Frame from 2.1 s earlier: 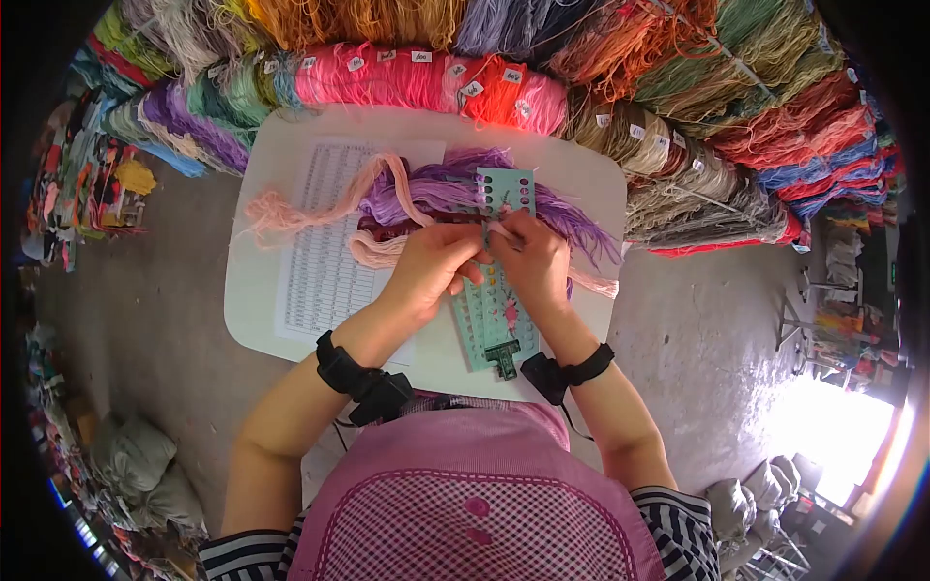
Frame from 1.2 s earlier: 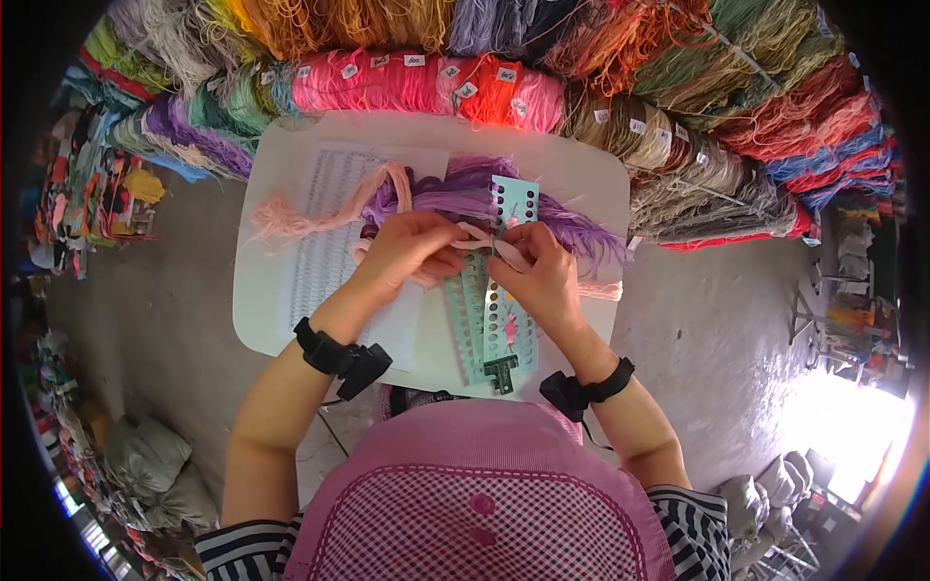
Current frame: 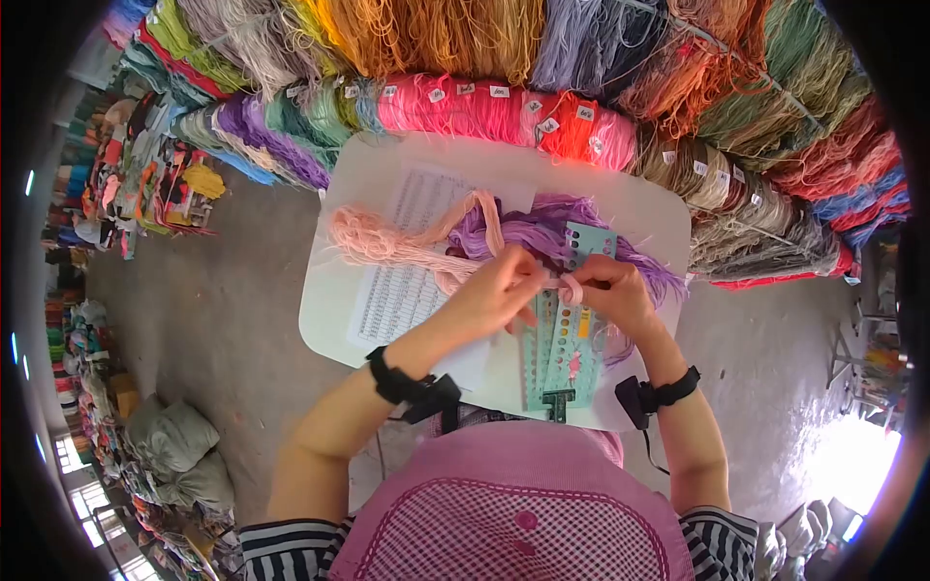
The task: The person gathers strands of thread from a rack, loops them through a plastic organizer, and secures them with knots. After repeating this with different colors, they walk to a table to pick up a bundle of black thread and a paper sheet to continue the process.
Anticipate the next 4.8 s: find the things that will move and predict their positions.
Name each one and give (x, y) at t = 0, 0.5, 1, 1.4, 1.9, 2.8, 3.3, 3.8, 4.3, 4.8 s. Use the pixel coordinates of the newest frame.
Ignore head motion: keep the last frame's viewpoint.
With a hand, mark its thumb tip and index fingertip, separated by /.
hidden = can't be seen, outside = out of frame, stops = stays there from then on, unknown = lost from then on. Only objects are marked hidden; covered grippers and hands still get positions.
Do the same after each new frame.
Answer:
green plastic thread organizer: (567, 322) (571, 323) (568, 327) (563, 333) (580, 320) (623, 285) stops
pale pink thread bundle: (421, 247) (431, 248) (434, 254) (478, 261) (448, 256) (465, 243) (490, 248) stops
left hand: (542, 279)/(536, 279) (544, 280)/(541, 276) (539, 285)/(539, 280) (469, 268)/(463, 263) (403, 302)/(412, 251) (417, 302)/(407, 247) (427, 293)/(408, 255) (443, 376)/(430, 355) (382, 378)/(376, 361) (410, 371)/(406, 353)
right hand: (563, 297)/(569, 288) (571, 296)/(573, 283) (571, 287)/(576, 278) (564, 300)/(567, 282) (568, 294)/(566, 267) (521, 313)/(515, 238) (665, 183)/(670, 122) unknown

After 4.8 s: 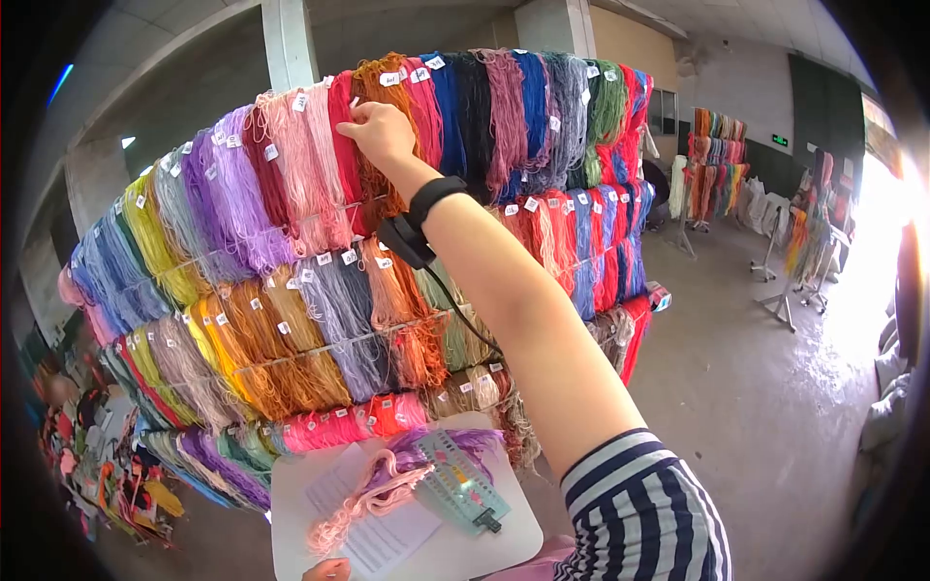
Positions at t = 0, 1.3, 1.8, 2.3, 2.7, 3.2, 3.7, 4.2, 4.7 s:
red thread strand: (346, 153) (590, 385) (545, 541) (487, 535) (458, 528) (553, 462) (451, 516) (380, 542) (369, 538)
left hand: (344, 567)/(341, 562) (372, 548)/(372, 544) (521, 519)/(525, 525) (455, 487)/(475, 476) (424, 500)/(444, 489) (230, 577)/(234, 576) (355, 513)/(362, 518) (413, 491)/(419, 491) (402, 504)/(404, 497)
right hand: (341, 127)/(358, 113) (603, 410)/(606, 408) (539, 499)/(541, 495) (487, 496)/(485, 496) (454, 506)/(455, 509) (583, 340)/(582, 339) (463, 431)/(458, 425) (425, 488)/(424, 481) (436, 499)/(425, 482)

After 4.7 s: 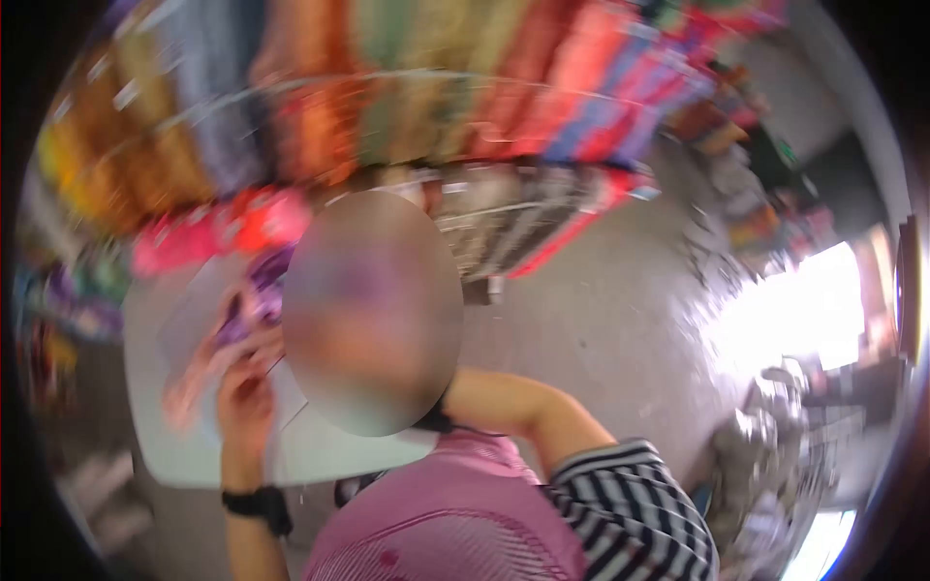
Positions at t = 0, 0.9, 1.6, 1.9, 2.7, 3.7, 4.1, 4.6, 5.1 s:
green plastic thread organizer: (333, 335) (346, 340) (346, 340) (346, 340) (346, 340) (346, 340) (346, 340) (346, 340) (353, 362)
red thread strand: (229, 417) (206, 405) stops
red thread strand: hidden hidden hidden (200, 72) (264, 468) (281, 439) outside (287, 346) (304, 341)
left hand: (261, 373)/(265, 361) (136, 474)/(149, 475) (171, 467)/(190, 468) (169, 430)/(190, 434) (198, 447)/(239, 426) (160, 489)/(168, 500) outside (269, 375)/(280, 376) (293, 355)/(299, 342)
right hand: (307, 365)/(293, 335) (231, 9)/outside unknown

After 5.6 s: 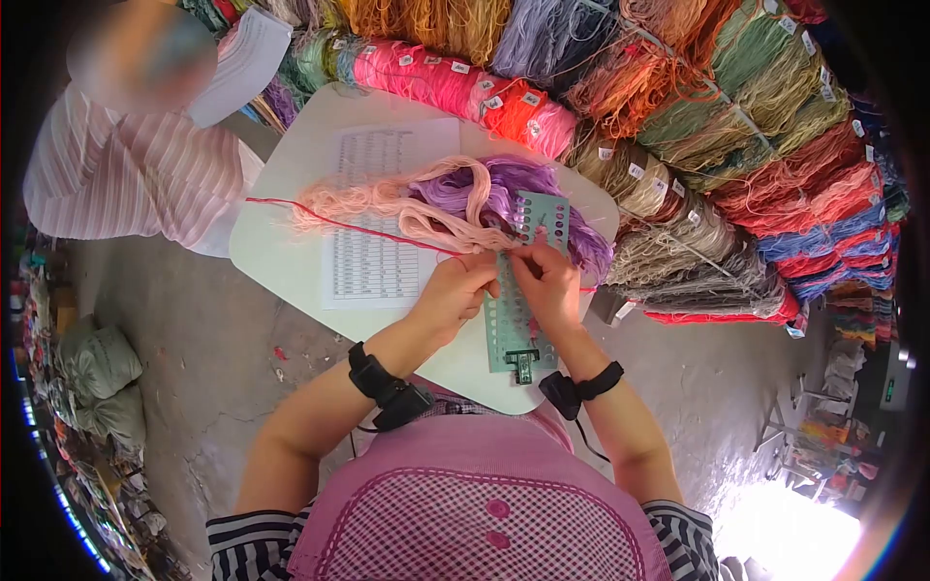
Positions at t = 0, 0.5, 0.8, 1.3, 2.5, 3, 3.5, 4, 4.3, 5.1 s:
green plastic thread organizer: (520, 298) (534, 323) (530, 323) (528, 303) (531, 303) (531, 303) (532, 314) (534, 327) stops
pale pink thread bundle: (403, 206) (403, 206) (403, 206) (403, 206) (412, 210) (424, 254) stops
red thread strand: (356, 228) (356, 228) (356, 228) (356, 228) (356, 228) (356, 228) (356, 228) (356, 228) (356, 228) (437, 288)
red thread strand: (497, 254) (515, 282) (434, 343) (373, 253) (423, 261) (502, 285) (532, 275) (528, 299) (542, 300) (474, 297)
left hand: (496, 271)/(506, 265) (511, 288)/(512, 285) (477, 274)/(495, 279) (292, 228)/(283, 253) (342, 240)/(327, 217) (477, 297)/(486, 294) (525, 280)/(531, 283) (520, 297)/(524, 298) (529, 297)/(538, 307) (544, 329)/(541, 326)
right hand: (516, 262)/(520, 256) (516, 305)/(527, 285) (510, 307)/(524, 282) (504, 303)/(525, 267) (831, 364)/(832, 357) (714, 309)/(713, 303) (543, 285)/(547, 278) (533, 316)/(547, 300) (529, 318)/(551, 295) (526, 324)/(558, 286)

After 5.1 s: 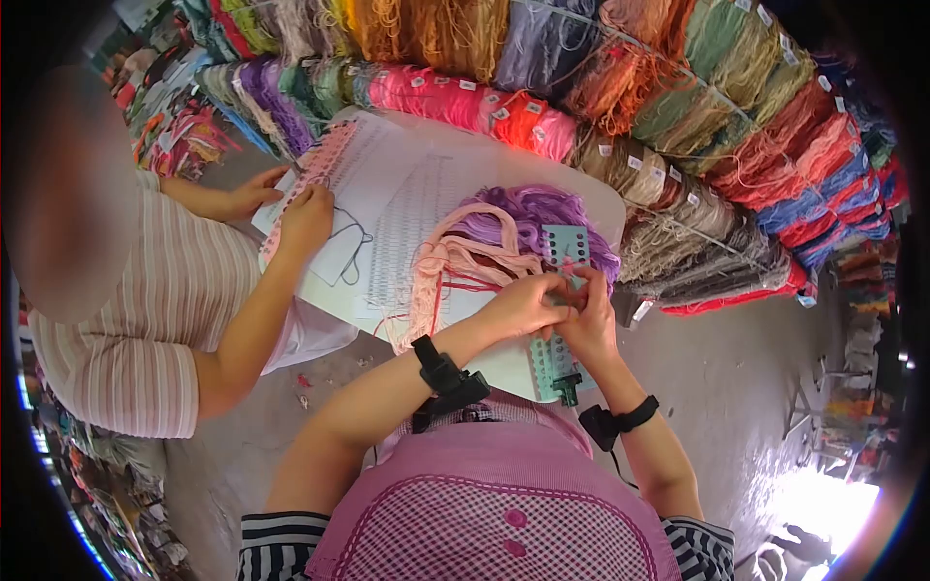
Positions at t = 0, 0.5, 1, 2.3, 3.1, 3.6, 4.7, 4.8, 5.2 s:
green plastic thread organizer: (559, 322) (572, 315) (615, 342) (252, 445) (129, 249) (142, 181) (141, 66) (139, 67) (147, 115)
pale pink thread bundle: (448, 259) (448, 259) (448, 259) (275, 473) (140, 262) (139, 202) (130, 84) (129, 85) (141, 123)
printed paper sheet: (414, 232) (414, 232) (414, 232) (246, 505) (155, 450) (126, 298) (149, 145) (151, 141) (157, 140)
red thread strand: (465, 286) (433, 283) (486, 337) hidden hidden hidden hidden hidden hidden
red thread strand: (501, 288) (431, 295) (493, 340) hidden hidden hidden hidden hidden hidden
left hand: (570, 309)/(566, 308) (327, 292)/(334, 287) (431, 322)/(429, 297) (235, 516)/(233, 517) (160, 434)/(161, 436) (132, 293)/(134, 287) (138, 157)/(140, 155) (140, 153)/(142, 151) (148, 150)/(151, 148)
right hand: (552, 309)/(577, 271) (559, 315)/(579, 285) (617, 367)/(629, 352) (241, 465)/(244, 451) (116, 243)/(120, 237) (133, 172)/(137, 168) (132, 77)/(141, 66) (131, 80)/(138, 68) (138, 118)/(141, 115)

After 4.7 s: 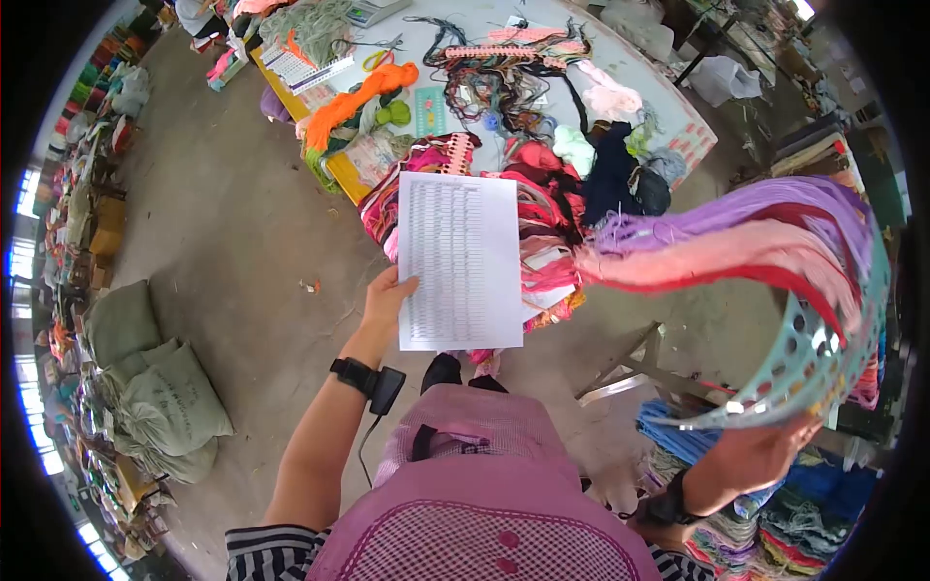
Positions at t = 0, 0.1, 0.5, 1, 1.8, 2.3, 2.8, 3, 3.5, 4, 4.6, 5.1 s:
green plastic thread organizer: (814, 356) (814, 340) (533, 217) (494, 231) (504, 244) stops
pale pink thread bundle: (734, 257) (722, 236) (483, 197) (451, 221) (451, 238) stops
printed paper sheet: (459, 261) (463, 246) (444, 200) (439, 193) stops
dark navy yarn bundle: (613, 177) (613, 177) (613, 177) (613, 177) (613, 177) (611, 181) (633, 187) (631, 188) (635, 174) stops
pale mint yarn bundle: (574, 150) (574, 150) (574, 150) (574, 150) (574, 150) (574, 150) (574, 150) (574, 150) (574, 150) (586, 165) stops
left hand: (415, 281)/(419, 268) (419, 264)/(424, 251) (414, 216)/(419, 208) (413, 213)/(419, 206) (409, 219)/(411, 214) (392, 225)/(393, 222) (367, 292)/(369, 291) (359, 304)/(361, 304) (374, 306)/(377, 307) (363, 330)/(368, 331) (335, 359)/(341, 358) (256, 386)/(261, 385)
right hand: (797, 427)/(819, 392) (787, 405)/(817, 385) (540, 260)/(546, 245) (506, 248)/(506, 240) (510, 247)/(518, 247) (567, 216)/(583, 212) (682, 185)/(681, 190) (681, 182)/(689, 179) (618, 176)/(619, 175) (613, 212)/(614, 213) (608, 182)/(620, 169) (352, 294)/(358, 286)

